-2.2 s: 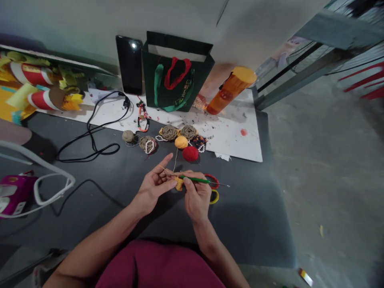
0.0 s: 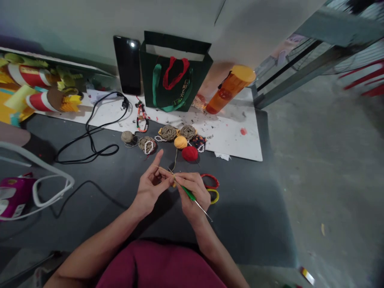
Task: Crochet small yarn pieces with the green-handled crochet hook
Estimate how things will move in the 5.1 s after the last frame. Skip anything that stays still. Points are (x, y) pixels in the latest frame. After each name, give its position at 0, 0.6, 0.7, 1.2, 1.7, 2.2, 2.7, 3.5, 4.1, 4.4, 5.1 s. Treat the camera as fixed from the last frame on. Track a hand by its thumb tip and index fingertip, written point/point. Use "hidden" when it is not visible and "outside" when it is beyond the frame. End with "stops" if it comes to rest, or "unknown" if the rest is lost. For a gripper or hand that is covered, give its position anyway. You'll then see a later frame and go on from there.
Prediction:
green-handled crochet hook: (190, 195) (206, 180) (206, 177) (200, 177) (201, 177) (202, 174) (195, 177) (181, 159) (164, 177) stops
small yellow crocheted piece: (174, 182) (173, 185) (173, 186) (173, 187) (171, 193) (168, 195) (177, 185) (165, 212) (143, 228) (142, 228) (145, 219)
left hand: (177, 178)/(163, 150) (175, 177)/(171, 155) (175, 177)/(172, 156) (175, 180)/(175, 158) (176, 186)/(183, 164) (173, 189)/(187, 167) (180, 186)/(174, 156) (167, 171)/(157, 147) (153, 189)/(156, 177) (148, 190)/(156, 178) (101, 222)/(114, 205)
right hand: (177, 182)/(174, 180) (197, 179)/(192, 177) (197, 176)/(193, 176) (189, 176)/(185, 176) (194, 177)/(190, 176) (196, 175)/(191, 176) (185, 176)/(185, 177) (164, 185)/(170, 181) (163, 204)/(164, 205) (156, 200)/(149, 197) (158, 200)/(148, 195)

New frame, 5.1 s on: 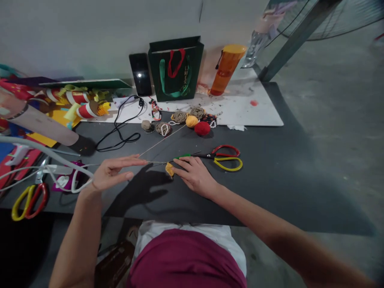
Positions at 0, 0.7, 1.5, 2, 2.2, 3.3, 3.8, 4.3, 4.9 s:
green-handled crochet hook: (183, 157) (183, 157) (181, 160) (181, 160) (181, 160) (187, 157) (190, 159) stops
small yellow crocheted piece: (170, 170) (175, 166) (175, 166) (175, 166) (175, 166) (168, 160) stops
left hand: (135, 173)/(143, 165) (166, 183)/(170, 165) (170, 191)/(178, 170) (175, 198)/(178, 169) (163, 174)/(167, 159) (155, 135)/(175, 152) (177, 156)/(177, 157) stops
right hand: (180, 174)/(170, 170) (182, 173)/(172, 170) (178, 161)/(173, 161) (177, 162)/(173, 163) (177, 162)/(171, 160) (181, 157)/(178, 158) (184, 160)/(182, 159) (182, 161)/(182, 158) (184, 161)/(181, 162)

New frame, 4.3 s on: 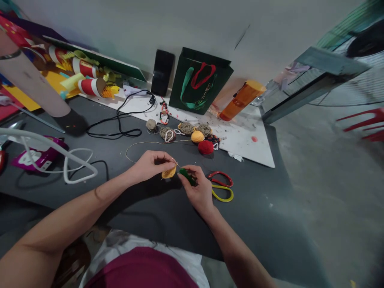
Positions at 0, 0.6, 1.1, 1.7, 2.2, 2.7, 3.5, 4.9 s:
green-handled crochet hook: (187, 174) (184, 175) (182, 175) (188, 175) (197, 174) (193, 172) stops
small yellow crocheted piece: (169, 172) (171, 174) (171, 174) (168, 175) (170, 178) (173, 180) stops
left hand: (176, 164)/(176, 167) (177, 168)/(174, 169) (178, 169)/(175, 169) (178, 170)/(173, 169) (180, 171)/(174, 172) (181, 178)/(176, 178) stops
right hand: (180, 174)/(181, 170) (182, 174)/(178, 174) (182, 170)/(179, 177) (183, 174)/(179, 175) (184, 172)/(184, 166) (180, 173)/(183, 177) (184, 171)/(184, 175) (185, 171)/(187, 177)

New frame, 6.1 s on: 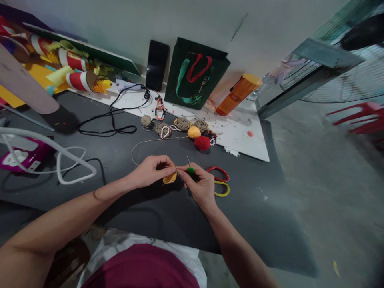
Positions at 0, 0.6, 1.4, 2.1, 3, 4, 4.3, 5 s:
green-handled crochet hook: (191, 170) (190, 168) (188, 170) (184, 170) (187, 166) (189, 165) (189, 168) (173, 176)
small yellow crocheted piece: (170, 178) (170, 178) (172, 179) (170, 177) (173, 179) (175, 178) (173, 171) (167, 166)
left hand: (179, 170)/(172, 174) (178, 171)/(173, 174) (177, 170)/(176, 174) (171, 172)/(173, 176) (175, 171)/(173, 174) (178, 171)/(176, 173) (175, 168)/(170, 171) (172, 161)/(168, 163)
right hand: (178, 170)/(177, 172) (178, 167)/(180, 170) (177, 170)/(177, 171) (176, 170)/(176, 173) (178, 167)/(182, 171) (178, 166)/(181, 170) (178, 170)/(178, 162) (221, 184)/(207, 170)

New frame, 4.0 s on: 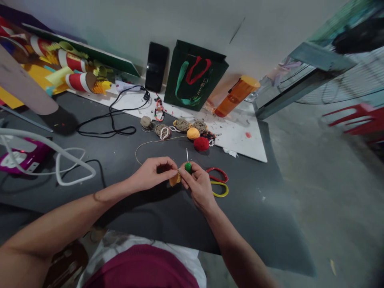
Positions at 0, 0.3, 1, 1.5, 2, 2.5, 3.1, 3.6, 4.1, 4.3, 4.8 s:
green-handled crochet hook: (188, 166) (190, 169) (170, 179) stops
small yellow crocheted piece: (175, 179) (172, 172) (166, 167) (162, 164) (165, 167) (166, 169) (168, 169) (169, 168) (168, 172) stops
scissors with red and yellow handles: (209, 179) (209, 179) (206, 178) (208, 178) (184, 202) (178, 196) (177, 194) (177, 193) (175, 194) stops
left hand: (178, 172)/(175, 174) (174, 169)/(170, 172) (171, 162)/(167, 164) (169, 159)/(165, 160) (171, 157)/(165, 159) (172, 157)/(167, 159) (172, 162)/(170, 159) (171, 166)/(175, 151) (173, 167)/(169, 166) (172, 168)/(168, 167) (173, 169)/(169, 170)
right hand: (177, 168)/(180, 171) (177, 171)/(177, 163) (219, 185)/(206, 171) (221, 189)/(207, 172) (192, 195)/(172, 190) (186, 183)/(170, 186) (184, 183)/(168, 183) (184, 181)/(171, 183) (178, 182)/(168, 184) stops

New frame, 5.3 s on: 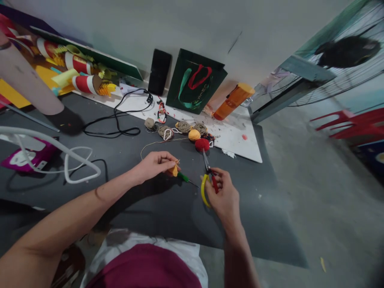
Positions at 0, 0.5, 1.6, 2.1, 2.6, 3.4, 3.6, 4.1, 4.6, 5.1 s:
small yellow crocheted piece: (174, 170) (175, 173) (176, 172) (175, 174) (176, 174) (177, 170) (178, 169) (181, 165) (178, 167) (177, 168)
scissors with red and yellow handles: (209, 176) (221, 185) stops
left hand: (181, 164)/(177, 165) (182, 167)/(178, 167) (181, 173)/(179, 162) (181, 174)/(179, 164) (180, 175)/(179, 167) (182, 167)/(176, 167) (179, 166)/(175, 167) (173, 156)/(175, 149) (181, 167)/(178, 168) (182, 166)/(177, 168)
right hand: (203, 178)/(208, 171) (192, 170)/(189, 162) (186, 159)/(187, 163) (190, 157)/(192, 162) (199, 155)/(199, 161) (179, 164)/(182, 167) (180, 163)/(183, 166) (184, 160)/(187, 163) (188, 159)/(180, 159) (184, 162)/(186, 165)

